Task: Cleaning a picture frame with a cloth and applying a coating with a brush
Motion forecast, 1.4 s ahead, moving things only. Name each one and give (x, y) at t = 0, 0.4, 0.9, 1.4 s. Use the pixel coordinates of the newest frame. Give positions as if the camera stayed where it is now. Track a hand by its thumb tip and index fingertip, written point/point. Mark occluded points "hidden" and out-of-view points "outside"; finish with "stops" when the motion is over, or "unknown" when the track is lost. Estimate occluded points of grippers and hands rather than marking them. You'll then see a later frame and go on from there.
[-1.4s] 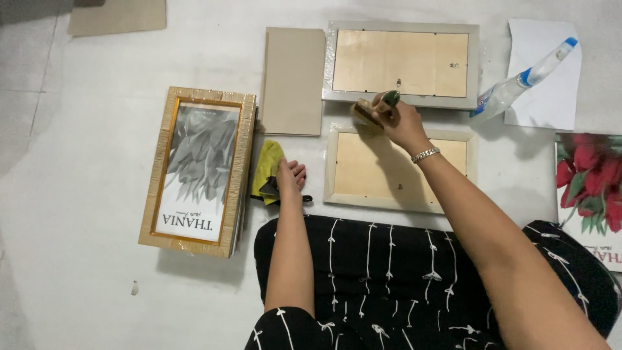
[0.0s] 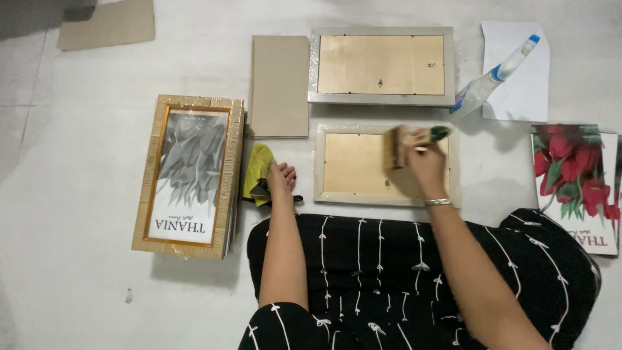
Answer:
wide paintbrush with green-tipped wooden handle: (408, 144) (375, 157) (400, 178) (481, 124)
left hand: (271, 159)/(284, 164) (269, 157)/(282, 162) (297, 158)/(294, 161) (301, 161)/(296, 159)
right hand: (409, 142)/(416, 137) (375, 154)/(380, 147) (395, 181)/(403, 171) (482, 145)/(467, 130)

